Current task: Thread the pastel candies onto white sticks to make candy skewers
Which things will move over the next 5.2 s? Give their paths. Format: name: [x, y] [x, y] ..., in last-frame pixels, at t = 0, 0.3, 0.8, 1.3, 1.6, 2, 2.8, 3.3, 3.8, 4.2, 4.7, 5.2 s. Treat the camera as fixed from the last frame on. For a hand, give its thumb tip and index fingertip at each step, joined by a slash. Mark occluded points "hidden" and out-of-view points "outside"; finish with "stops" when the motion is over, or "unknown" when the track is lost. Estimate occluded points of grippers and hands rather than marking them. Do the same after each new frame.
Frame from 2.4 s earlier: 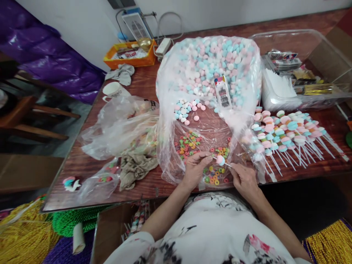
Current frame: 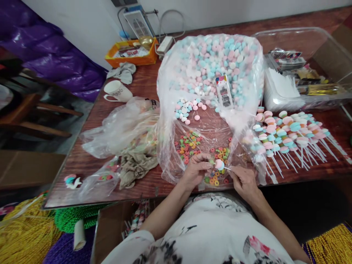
white stick with pastel candies: [223, 166] [238, 162] [239, 161] [222, 165] [221, 165] [219, 167] [218, 167] [219, 167] [219, 168] [220, 168] [227, 168] [245, 163]
left hand: [211, 164]/[210, 161] [210, 163]/[208, 159] [219, 161]/[220, 156] [204, 155]/[205, 147] [204, 156]/[206, 149] [208, 155]/[212, 152] [208, 153]/[212, 150] [204, 152]/[210, 151] [208, 159]/[215, 154] [214, 161]/[220, 156] [211, 164]/[212, 154] [211, 171]/[214, 168]
right hand: [232, 172]/[226, 171] [239, 170]/[235, 167] [240, 169]/[236, 168] [231, 172]/[227, 172] [231, 171]/[228, 173] [230, 172]/[228, 176] [230, 171]/[229, 176] [231, 171]/[229, 175] [231, 171]/[228, 173] [231, 171]/[227, 170] [233, 172]/[228, 170] [245, 169]/[240, 164]

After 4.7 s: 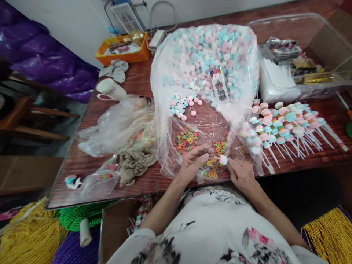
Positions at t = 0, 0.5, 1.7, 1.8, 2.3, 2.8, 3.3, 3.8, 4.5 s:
white stick with pastel candies: [225, 161] [242, 155] [233, 157] [233, 157] [227, 164] [219, 163] [220, 164] [218, 160] [220, 162]
left hand: [208, 157]/[209, 148] [209, 164]/[212, 162] [211, 168]/[218, 165] [213, 169]/[219, 167] [207, 168]/[208, 162] [203, 163]/[203, 156] [207, 162]/[203, 157] [210, 161]/[210, 157] [214, 163]/[215, 159]
right hand: [230, 165]/[225, 163] [242, 161]/[237, 156] [236, 163]/[231, 159] [235, 163]/[230, 159] [231, 169]/[225, 166] [224, 168]/[218, 164] [227, 169]/[221, 164] [222, 166]/[217, 171] [226, 168]/[219, 165]

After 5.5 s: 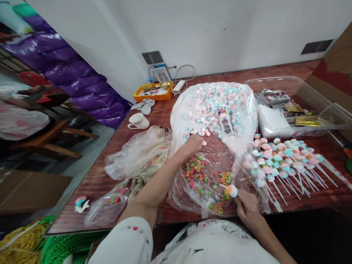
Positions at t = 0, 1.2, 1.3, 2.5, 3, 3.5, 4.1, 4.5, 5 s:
white stick with pastel candies: [233, 192] [231, 191] [231, 191] [234, 192] [230, 193] [228, 189] [253, 177] [239, 184] [236, 185]
orange candy ring: [227, 190] [227, 188] [227, 188] [229, 189] [226, 188] [237, 182] [251, 174] [236, 183] [233, 184]
blue and white pastel candy: hidden [217, 153] [218, 156] [220, 179] [222, 179] [223, 179] [248, 168] [232, 178] [228, 180]
left hand: [201, 144]/[203, 146] [216, 155]/[219, 152] [218, 158]/[222, 156] [221, 184]/[219, 177] [219, 187]/[226, 189] [221, 189]/[228, 186] [223, 200]/[230, 197] [218, 202]/[226, 200] [218, 196]/[220, 193]
right hand: [237, 196]/[230, 194] [236, 195]/[230, 197] [236, 195]/[230, 197] [240, 200]/[232, 194] [235, 202]/[230, 205] [233, 195]/[228, 198] [253, 183]/[251, 192] [243, 190]/[242, 199] [240, 192]/[232, 189]

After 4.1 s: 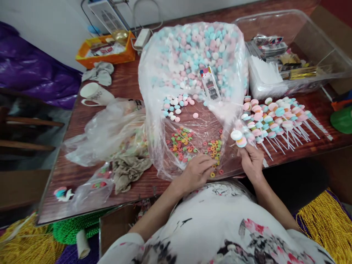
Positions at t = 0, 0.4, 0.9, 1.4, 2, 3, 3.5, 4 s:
white stick with pastel candies: [241, 143] [227, 151] [224, 153] [224, 153] [223, 157] [217, 159] [215, 160] [216, 162]
orange candy ring: [239, 140] [225, 151] [221, 152] [221, 152] [220, 156] [214, 157] [212, 159] [212, 161]
blue and white pastel candy: [237, 135] [220, 147] [216, 149] [215, 149] [214, 153] [208, 155] [207, 157] [208, 160]
orange candy ring: hidden hidden [205, 163] [199, 156] [201, 152] [204, 154] [202, 155] [204, 158]
left hand: [212, 168]/[219, 164] [208, 170]/[215, 167] [206, 166]/[209, 162] [201, 160]/[202, 151] [202, 155]/[199, 151] [201, 155]/[201, 154] [202, 157]/[199, 152] [204, 160]/[204, 157]
right hand: [241, 148]/[239, 156] [232, 156]/[231, 164] [228, 158]/[221, 157] [228, 160]/[223, 161] [228, 164]/[220, 159] [224, 165]/[216, 161] [223, 166]/[216, 164] [222, 167]/[218, 168]

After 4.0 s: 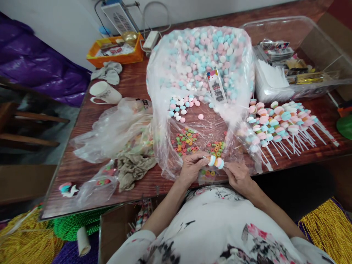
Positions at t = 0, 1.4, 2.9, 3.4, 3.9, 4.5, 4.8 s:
white stick with pastel candies: [220, 164] [241, 169] [229, 156] [226, 158] [234, 152] [238, 150] [235, 152]
orange candy ring: [217, 162] [239, 168] [228, 154] [224, 157] [232, 151] [236, 148] [233, 150]
blue and white pastel candy: [212, 161] [235, 167] [225, 151] [221, 154] [229, 147] [234, 144] [230, 147]
orange candy ring: [209, 159] [231, 166] [223, 148] [218, 152] [227, 144] [232, 140] [228, 143]
left hand: [209, 161]/[209, 157] [192, 176]/[195, 176] [195, 171]/[198, 170] [187, 122]/[188, 124] [205, 141]/[206, 140] [211, 151]/[214, 148] [201, 139]/[202, 140]
right hand: [226, 169]/[222, 169] [245, 175]/[243, 177] [228, 161]/[228, 166] [228, 163]/[227, 168] [235, 160]/[233, 167] [239, 158]/[236, 165] [236, 160]/[234, 166]

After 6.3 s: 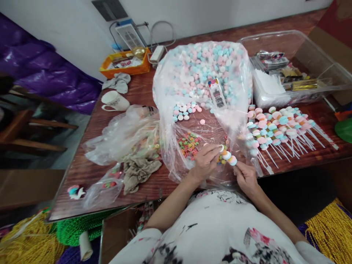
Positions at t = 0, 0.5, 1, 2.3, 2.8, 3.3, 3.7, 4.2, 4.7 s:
white stick with pastel candies: [232, 160] [235, 155] [229, 160] [228, 160] [227, 159] [228, 157] [228, 158] [241, 149] [299, 117]
orange candy ring: [230, 158] [235, 155] [229, 159] [227, 159] [227, 159] [228, 157] [228, 158] [242, 150] hidden
blue and white pastel candy: [227, 155] [232, 151] [225, 157] [224, 157] [223, 157] [224, 154] [225, 155] [238, 147] hidden
orange candy ring: [224, 153] [231, 149] [222, 155] [221, 155] [220, 155] [222, 152] [222, 153] [234, 145] hidden
white round candy: [221, 148] [228, 145] [219, 152] [218, 152] [218, 153] [223, 148] [225, 150] [235, 142] hidden
pink round candy: [205, 145] [205, 146] hidden [214, 148] [215, 150] [219, 147] [220, 148] [228, 139] hidden
left hand: [220, 155]/[224, 150] [210, 149]/[212, 142] [208, 145]/[210, 145] [213, 151]/[214, 148] [212, 154]/[217, 150] [215, 153]/[219, 148] [219, 155]/[222, 146] [212, 155]/[214, 142] [196, 161]/[198, 154]
right hand: [235, 167]/[231, 170] [238, 164]/[237, 172] [234, 167]/[229, 168] [233, 167]/[229, 170] [233, 166]/[228, 167] [234, 165]/[230, 169] [234, 166]/[232, 172] [249, 160]/[242, 159] [305, 125]/[300, 128]

